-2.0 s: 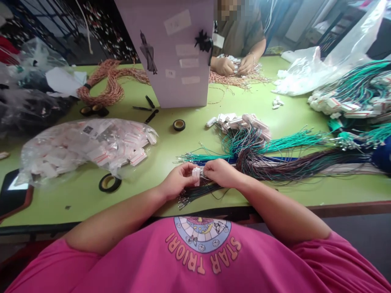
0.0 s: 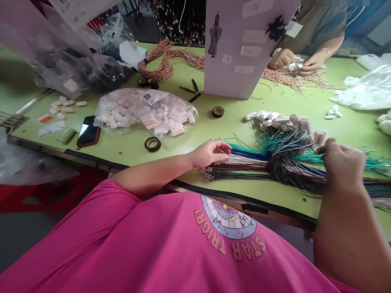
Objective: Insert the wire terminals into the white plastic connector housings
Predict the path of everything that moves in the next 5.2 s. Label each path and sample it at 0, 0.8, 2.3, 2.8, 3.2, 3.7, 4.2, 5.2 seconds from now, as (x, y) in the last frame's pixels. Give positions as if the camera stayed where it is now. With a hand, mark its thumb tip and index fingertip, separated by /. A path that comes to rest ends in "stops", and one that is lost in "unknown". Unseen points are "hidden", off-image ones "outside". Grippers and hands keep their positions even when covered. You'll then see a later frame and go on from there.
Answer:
white plastic connector housing: hidden hidden (195, 143) (205, 137) (218, 157) (221, 160) (220, 161) hidden
white plastic connector housing: hidden hidden (191, 140) (197, 140) (203, 140) stops
handful of white and orange connector housings: hidden (176, 124) (185, 146) stops
left hand: (228, 157)/(230, 151) (184, 128)/(182, 116) (190, 153)/(199, 137) (207, 140)/(207, 139) (221, 150)/(224, 148) (224, 161)/(226, 154) (223, 161)/(226, 155) (194, 39)/(197, 10)
right hand: (323, 141)/(311, 151) (249, 182)/(245, 179) (225, 174)/(223, 176) (230, 166)/(229, 168) (235, 163)/(233, 166) (232, 166)/(230, 171) (234, 165)/(233, 171) (237, 163)/(235, 169)

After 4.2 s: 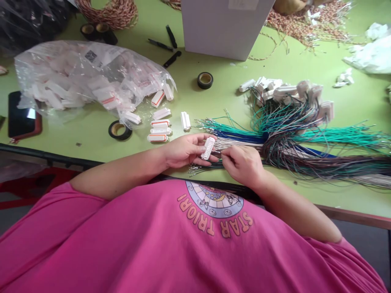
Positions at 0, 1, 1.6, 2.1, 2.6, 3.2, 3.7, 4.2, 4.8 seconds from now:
white plastic connector housing: (186, 120) (186, 120) (186, 123) (209, 143) (211, 148) (212, 150) (204, 154) stops
right hand: (224, 153)/(223, 159) (228, 150)/(225, 157) (227, 152)/(224, 157) (227, 151)/(224, 155) (223, 155)/(221, 159) (218, 155)/(217, 159) (227, 154)/(225, 157) (227, 155)/(224, 158) (234, 153)/(229, 149)

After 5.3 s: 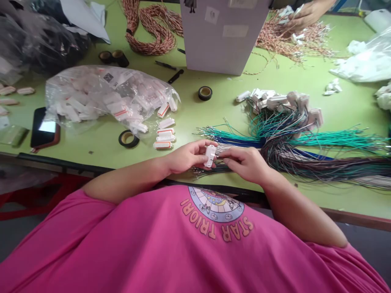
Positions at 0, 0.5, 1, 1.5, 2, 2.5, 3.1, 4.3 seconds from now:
white plastic connector housing: (210, 156) (210, 155) (211, 157) (211, 156) (210, 155) (211, 158) (208, 159) (221, 145)
left hand: (212, 159)/(217, 147) (213, 160)/(216, 146) (215, 162)/(217, 150) (217, 161)/(216, 149) (217, 159)/(216, 150) (219, 163)/(217, 154) (211, 165)/(214, 155) (225, 148)/(226, 135)
right hand: (226, 158)/(220, 157) (225, 160)/(225, 164) (221, 163)/(222, 168) (222, 163)/(223, 168) (222, 163)/(219, 163) (217, 165)/(217, 169) (233, 150)/(232, 153) (234, 148)/(229, 152)

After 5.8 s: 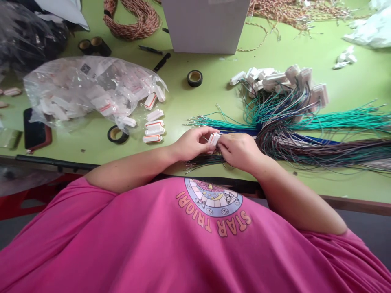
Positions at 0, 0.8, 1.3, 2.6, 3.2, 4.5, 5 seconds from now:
right hand: (220, 144)/(219, 147) (230, 129)/(226, 132) (230, 131)/(226, 131) (220, 141)/(222, 146) (228, 124)/(224, 127) (239, 126)/(236, 128) (214, 158)/(210, 160)

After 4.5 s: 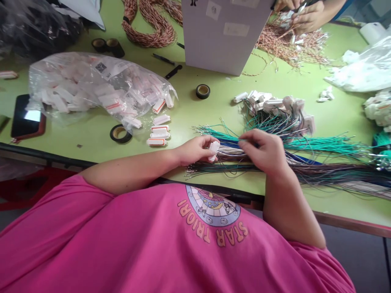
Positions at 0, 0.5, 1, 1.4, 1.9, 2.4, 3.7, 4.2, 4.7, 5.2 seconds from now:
white plastic connector housing: (213, 151) (213, 151) (214, 150) (214, 152) (220, 153) (314, 125) (308, 122) stops
white plastic connector housing: (161, 120) (161, 120) (161, 120) (161, 120) (161, 120) (161, 120) (202, 143) (204, 147) (203, 150) (196, 152)
left hand: (218, 154)/(218, 145) (216, 155)/(219, 144) (217, 152)/(219, 144) (218, 154)/(219, 147) (222, 153)/(220, 144) (206, 159)/(215, 143) (203, 147)/(206, 135) (205, 150)/(210, 137) (207, 154)/(209, 143) (197, 159)/(203, 146)
right hand: (242, 141)/(239, 142) (219, 168)/(214, 169) (229, 150)/(226, 152) (225, 155)/(225, 158) (227, 158)/(233, 160) (318, 127)/(311, 139) (215, 153)/(211, 156) (217, 151)/(212, 154) (215, 157)/(213, 164) (221, 148)/(219, 152)

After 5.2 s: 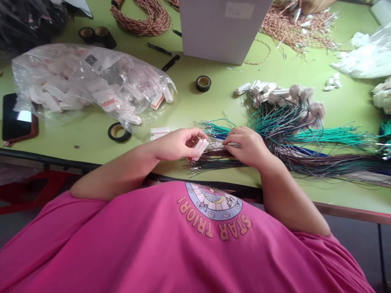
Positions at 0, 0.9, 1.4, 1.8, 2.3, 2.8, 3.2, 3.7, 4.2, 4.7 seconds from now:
white plastic connector housing: (200, 149) (206, 148) (206, 146) (206, 146) (206, 148) (205, 145) (206, 144) (207, 145) stops
left hand: (202, 156)/(207, 142) (208, 154)/(212, 141) (210, 152)/(212, 138) (210, 151)/(211, 138) (210, 153)/(210, 140) (211, 151)/(210, 139) (211, 149)/(211, 136) (212, 152)/(211, 138) stops
right hand: (226, 143)/(223, 147) (222, 153)/(215, 155) (223, 147)/(219, 152) (224, 148)/(221, 154) (218, 152)/(214, 158) (219, 150)/(219, 157) (217, 149)/(223, 159) (217, 150)/(220, 159) (212, 152)/(215, 160) (215, 148)/(216, 155)

